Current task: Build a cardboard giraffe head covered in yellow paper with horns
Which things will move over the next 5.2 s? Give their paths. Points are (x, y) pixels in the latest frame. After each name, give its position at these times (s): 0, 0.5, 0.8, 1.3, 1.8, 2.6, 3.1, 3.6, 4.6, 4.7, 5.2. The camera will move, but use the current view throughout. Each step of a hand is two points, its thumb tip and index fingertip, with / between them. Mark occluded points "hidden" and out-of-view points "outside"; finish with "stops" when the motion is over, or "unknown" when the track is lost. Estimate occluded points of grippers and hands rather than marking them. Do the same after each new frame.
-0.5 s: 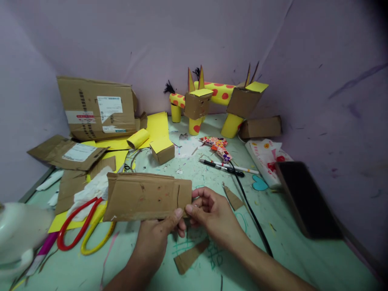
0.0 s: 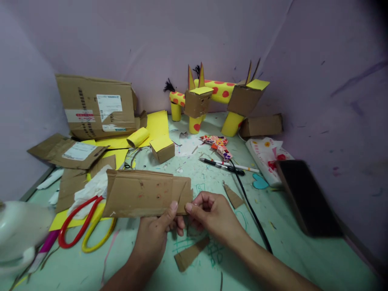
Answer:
left hand: (179, 201)/(181, 225) (186, 210)/(181, 230) (184, 206)/(179, 221) (183, 206)/(180, 221) (186, 208)/(181, 225) (180, 204)/(181, 217) (184, 208)/(181, 228) (184, 208)/(181, 228) (182, 208)/(180, 226) (183, 208)/(180, 226) (185, 208)/(179, 230)
right hand: (184, 205)/(192, 210) (181, 207)/(193, 212) (186, 199)/(187, 212) (182, 204)/(190, 211) (183, 203)/(188, 213) (184, 210)/(193, 212) (183, 210)/(193, 210) (182, 212)/(193, 210) stops

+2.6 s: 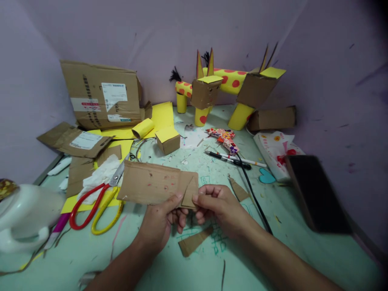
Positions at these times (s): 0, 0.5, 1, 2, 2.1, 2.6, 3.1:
left hand: (186, 193)/(186, 206) (190, 198)/(186, 217) (189, 198)/(186, 217) (187, 197)/(185, 214) (188, 197)/(185, 214) (191, 198)/(184, 218) (190, 200)/(185, 219)
right hand: (189, 199)/(198, 202) (189, 200)/(198, 200) (187, 202)/(198, 200) (187, 203)/(198, 201) (187, 203)/(199, 201) (188, 203)/(200, 201) (189, 197)/(190, 201)

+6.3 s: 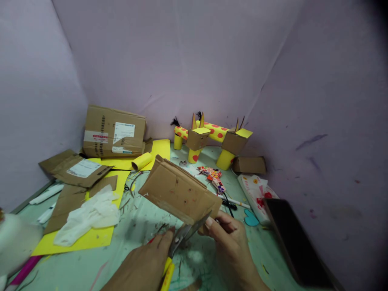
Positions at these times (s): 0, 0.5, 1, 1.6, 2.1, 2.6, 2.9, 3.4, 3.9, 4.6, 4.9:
cardboard sheet with blue printed back: (179, 192) (179, 193) (177, 194) (172, 200) (172, 201) (152, 204) stops
red and yellow scissors: (173, 247) (173, 248) (168, 252) (170, 254) (161, 242) (152, 229) (143, 223) (162, 237) (143, 222) (149, 221) (154, 223)
blue-backed cardboard triangle: (206, 221) (204, 222) (203, 223) (201, 227) (200, 227) (192, 230) (184, 246) (175, 266) (175, 239) (178, 233) (192, 219)
left hand: (162, 250)/(178, 230) (175, 259)/(176, 238) (174, 258)/(175, 240) (156, 265)/(173, 244) unknown
right hand: (206, 219)/(199, 215) (205, 219)/(198, 214) (204, 219)/(196, 211) (200, 225)/(193, 229) (199, 225)/(192, 226) (188, 233)/(187, 245) (181, 255)/(181, 269) outside (178, 256)/(181, 241) (180, 242)/(180, 235) (197, 224)/(194, 223)

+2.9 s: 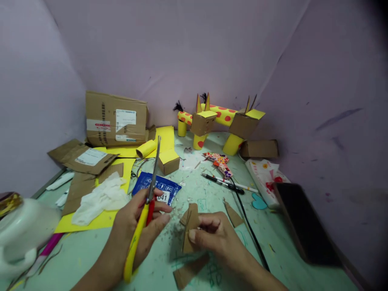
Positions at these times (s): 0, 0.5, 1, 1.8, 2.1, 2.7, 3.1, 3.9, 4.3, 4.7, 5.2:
red and yellow scissors: (147, 207) (167, 219) (147, 205) (147, 205) (153, 207) (171, 216) stops
blue-backed cardboard triangle: (191, 228) (183, 245) (181, 221) (184, 216) (198, 203) (188, 242) (184, 227) stops
left hand: (170, 212)/(161, 195) (185, 245)/(181, 214) (174, 210)/(162, 196) (175, 209)/(174, 210) (173, 209)/(166, 206) (177, 238)/(177, 241) (182, 228)/(171, 242) (188, 232)/(182, 249) (192, 234)/(190, 236) (189, 234)/(182, 241) (186, 232)/(176, 238)
right hand: (188, 235)/(189, 248) (182, 267)/(182, 274) (185, 237)/(188, 223) (186, 224)/(186, 218) (203, 208)/(200, 207) (191, 253)/(185, 249) (188, 241)/(184, 218) (190, 227)/(187, 225) (189, 222)/(187, 224) (187, 226)/(186, 222) (186, 230)/(183, 222)

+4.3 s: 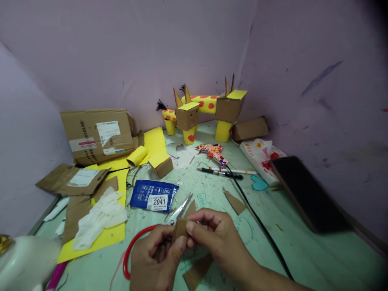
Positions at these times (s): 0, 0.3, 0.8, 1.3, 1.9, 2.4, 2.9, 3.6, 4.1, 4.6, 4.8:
red and yellow scissors: (170, 221) (170, 221) (170, 221) (170, 221) (170, 221) (170, 221) (170, 221) (168, 230) (128, 227) (156, 233) (180, 238)
blue-backed cardboard triangle: (181, 229) (179, 230) (180, 230) (181, 233) (185, 229) (185, 228) (185, 231) (200, 198) (207, 191) (210, 189) (210, 197)
left hand: (189, 236)/(188, 238) (186, 236)/(182, 245) (183, 235)/(176, 243) (185, 238)/(178, 250) (188, 241)/(184, 239) (183, 234)/(179, 247) (183, 238)/(182, 241) (145, 277)/(163, 230) (146, 220)/(143, 214) (157, 235)/(163, 212) (176, 245)/(180, 216)
right hand: (184, 224)/(184, 226) (181, 230)/(183, 224) (182, 233)/(180, 225) (181, 239)/(187, 231) (184, 227)/(184, 228) (187, 225)/(186, 220) (185, 231)/(187, 234) (202, 196)/(205, 195) (208, 192)/(211, 190) (213, 190)/(213, 188) (209, 199)/(209, 194)

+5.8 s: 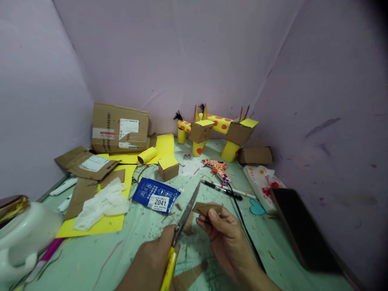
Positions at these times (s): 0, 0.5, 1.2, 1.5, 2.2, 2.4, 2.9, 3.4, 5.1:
red and yellow scissors: (174, 242) (163, 236) (161, 236) (161, 236) (162, 236) (163, 236) (163, 236) (159, 238) (147, 217)
blue-backed cardboard triangle: (207, 209) (204, 213) (201, 217) (201, 215) (202, 216) (202, 216) (202, 216) (202, 217) hidden
left hand: (172, 240)/(181, 235) (157, 255)/(169, 217) (147, 252)/(165, 220) (147, 250)/(166, 223) (149, 250)/(168, 224) (149, 248)/(168, 226) (145, 246)/(165, 233) (147, 246)/(166, 233) (167, 223)/(160, 207)
right hand: (208, 210)/(208, 207) (203, 213)/(202, 210) (197, 220)/(195, 212) (199, 217)/(200, 191) (200, 218)/(202, 192) (200, 217)/(203, 192) (200, 216)/(203, 191) (198, 219)/(201, 193) unknown

